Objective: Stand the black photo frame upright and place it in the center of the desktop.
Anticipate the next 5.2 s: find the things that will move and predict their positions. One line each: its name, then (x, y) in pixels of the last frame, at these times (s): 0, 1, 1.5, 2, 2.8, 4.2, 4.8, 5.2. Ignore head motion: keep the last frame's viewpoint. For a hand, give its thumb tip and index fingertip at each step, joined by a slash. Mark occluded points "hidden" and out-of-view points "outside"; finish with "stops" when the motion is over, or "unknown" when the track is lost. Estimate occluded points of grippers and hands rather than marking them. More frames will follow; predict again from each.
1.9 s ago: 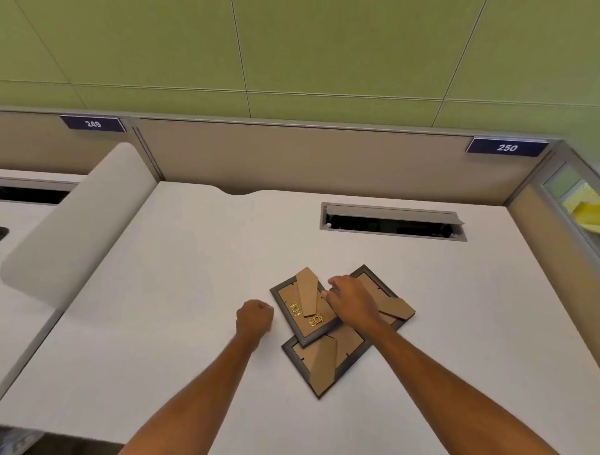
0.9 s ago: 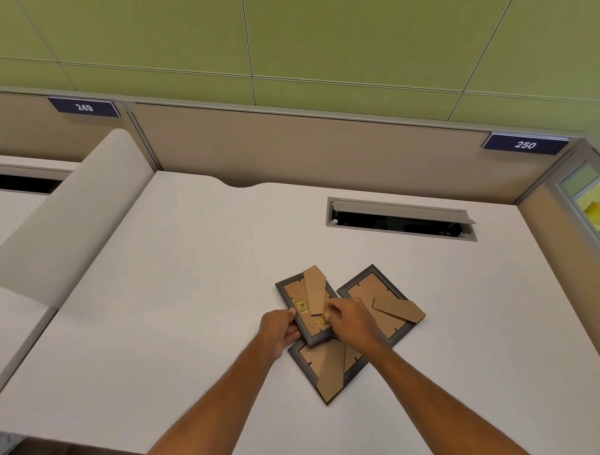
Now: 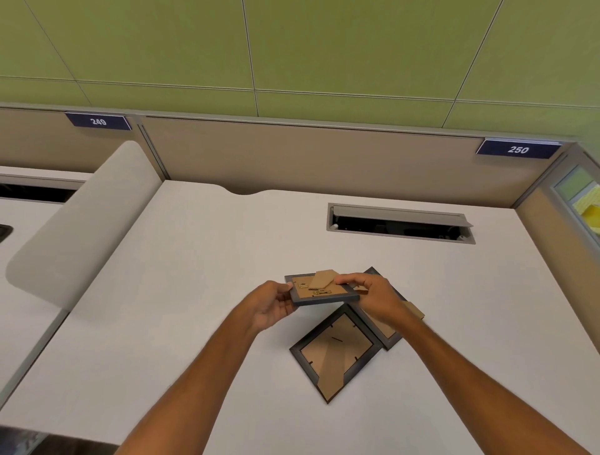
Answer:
black photo frame with flower picture: (322, 288) (306, 283) (300, 292) (300, 292) (311, 290) (309, 262) stops
left hand: (291, 290)/(298, 289) (268, 269)/(282, 285) (270, 270)/(287, 280) (271, 265)/(290, 276) (285, 250)/(301, 265) (285, 217)/(303, 233) (260, 234)/(275, 251) (282, 284)/(282, 292)
right hand: (348, 298)/(336, 282) (329, 271)/(323, 262) (321, 271)/(317, 268) (321, 273)/(318, 268) (330, 295)/(321, 281) (324, 271)/(321, 257) (337, 273)/(337, 248) (357, 298)/(356, 279)

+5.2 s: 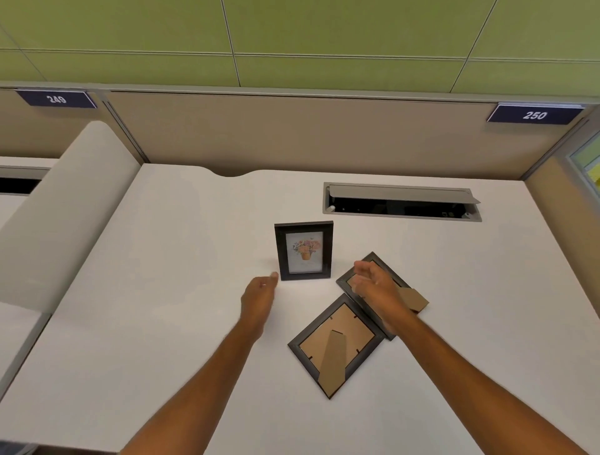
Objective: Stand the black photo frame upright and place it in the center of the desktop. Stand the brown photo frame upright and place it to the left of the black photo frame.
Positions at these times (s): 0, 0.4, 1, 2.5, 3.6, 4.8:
brown photo frame with donut picture: (336, 344) (338, 342) (337, 341) (334, 343) (332, 346) (321, 308)
left hand: (277, 277)/(277, 285) (326, 339)/(322, 328) (347, 345)/(325, 327) (342, 354)/(328, 340) (304, 335)/(296, 332) (311, 319)/(308, 307)
right hand: (357, 290)/(356, 268) (372, 338)/(369, 319) (370, 341)/(366, 326) (369, 344)/(375, 349) (380, 358)/(379, 355) (355, 284)/(350, 287)

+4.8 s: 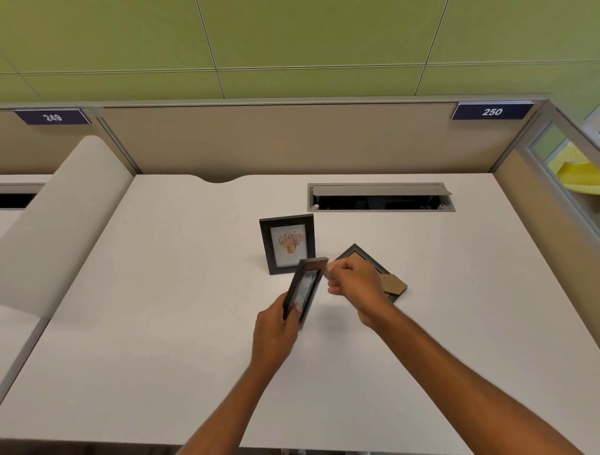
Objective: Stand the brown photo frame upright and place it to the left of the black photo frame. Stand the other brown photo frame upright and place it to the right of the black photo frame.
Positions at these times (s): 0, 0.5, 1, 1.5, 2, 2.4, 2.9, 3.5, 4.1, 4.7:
brown photo frame with donut picture: (305, 292) (300, 293) (293, 294) (260, 294) (221, 273) (223, 265) stops
brown photo frame with birthday picture: (371, 275) (371, 275) (371, 275) (371, 275) (371, 275) (371, 275) (371, 275) (371, 275) (363, 282) (362, 283)
left hand: (295, 303)/(293, 293) (287, 292)/(294, 288) (277, 287)/(280, 291) (231, 281)/(249, 287) (176, 241)/(209, 250) (188, 235)/(212, 245) (189, 239)/(214, 249) (177, 283)/(188, 297) (309, 299)/(313, 311) (352, 287)/(352, 298)
right hand: (334, 268)/(329, 271) (323, 278)/(321, 277) (314, 277)/(314, 276) (279, 274)/(280, 272) (245, 264)/(238, 258) (247, 264)/(241, 252) (244, 269)/(239, 254) (264, 282)/(265, 260) (378, 276)/(376, 262) (387, 284)/(387, 271)

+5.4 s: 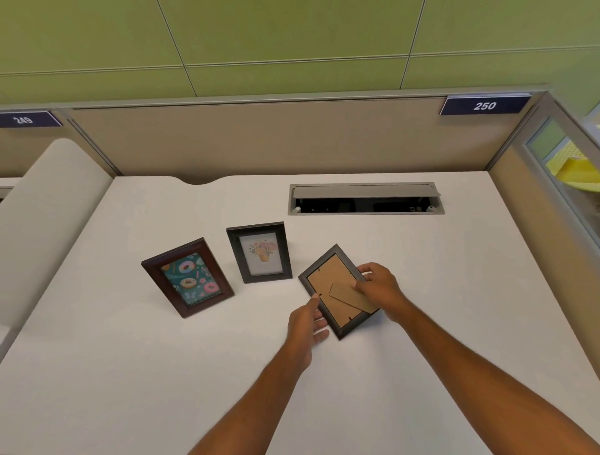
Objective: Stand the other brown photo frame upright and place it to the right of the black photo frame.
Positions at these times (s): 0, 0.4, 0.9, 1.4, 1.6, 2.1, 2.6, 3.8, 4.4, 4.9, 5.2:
brown photo frame with birthday picture: (339, 291) (340, 281) (328, 271) (334, 280) (336, 280) (336, 278) (338, 282) (344, 262) (349, 259) stops
left hand: (318, 298)/(320, 308) (327, 277)/(330, 287) (326, 271)/(339, 277) (302, 273)/(321, 275) (302, 274)/(321, 276) (303, 272)/(318, 270) (305, 271)/(320, 268) (317, 255)/(329, 253) (321, 253)/(331, 254) (323, 252)/(334, 257) (315, 252)/(328, 257)
right hand: (352, 281)/(357, 273) (347, 274)/(353, 262) (321, 300)/(330, 276) (358, 273)/(363, 259) (358, 272)/(353, 268) (356, 274)/(354, 270) (354, 278)/(349, 277) (358, 271)/(358, 260) (360, 267)/(360, 257) (359, 272)/(362, 257) (365, 281)/(371, 265)

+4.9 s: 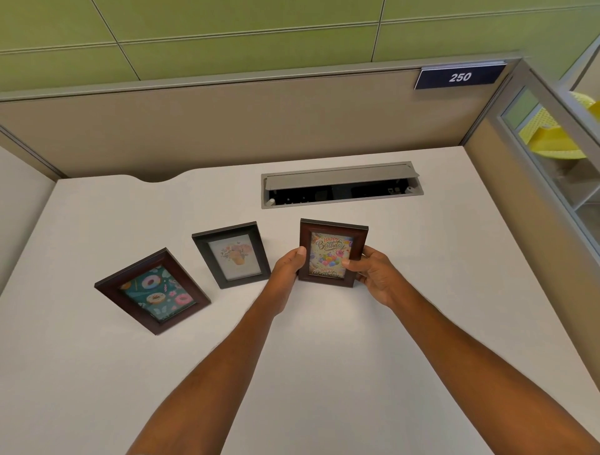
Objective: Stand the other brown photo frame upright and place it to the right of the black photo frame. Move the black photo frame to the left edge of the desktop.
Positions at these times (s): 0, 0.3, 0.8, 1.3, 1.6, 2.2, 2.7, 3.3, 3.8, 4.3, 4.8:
black photo frame with flower picture: (233, 255) (233, 255) (233, 255) (233, 255) (234, 256) (235, 256) (235, 253) (210, 195) (106, 149) (52, 170) (60, 184)
left hand: (302, 250)/(314, 252) (293, 250)/(308, 253) (267, 293)/(271, 291) (229, 285)/(228, 282) (209, 252)/(200, 257) (200, 249)/(208, 245) (199, 247)/(205, 245) (151, 176)/(181, 177) (14, 124)/(70, 135) outside/(10, 167) (4, 185)/(21, 181)
right hand: (341, 266)/(343, 250) (349, 276)/(354, 256) (343, 307)/(340, 310) (272, 284)/(276, 282) (243, 241)/(265, 239) (248, 213)/(242, 232) (246, 211)/(239, 226) (214, 143)/(212, 162) (98, 86)/(106, 119) (36, 117)/(43, 143) (46, 139)/(52, 160)

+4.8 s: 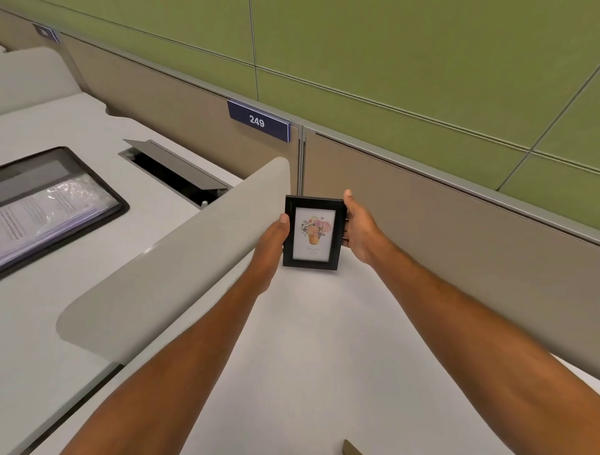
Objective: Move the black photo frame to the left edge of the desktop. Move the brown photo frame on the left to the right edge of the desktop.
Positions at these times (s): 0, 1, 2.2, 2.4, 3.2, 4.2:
left hand: (284, 217)/(291, 216) (256, 280)/(267, 277) outside outside outside unknown
right hand: (344, 193)/(326, 210) (381, 227)/(356, 252) outside outside outside unknown

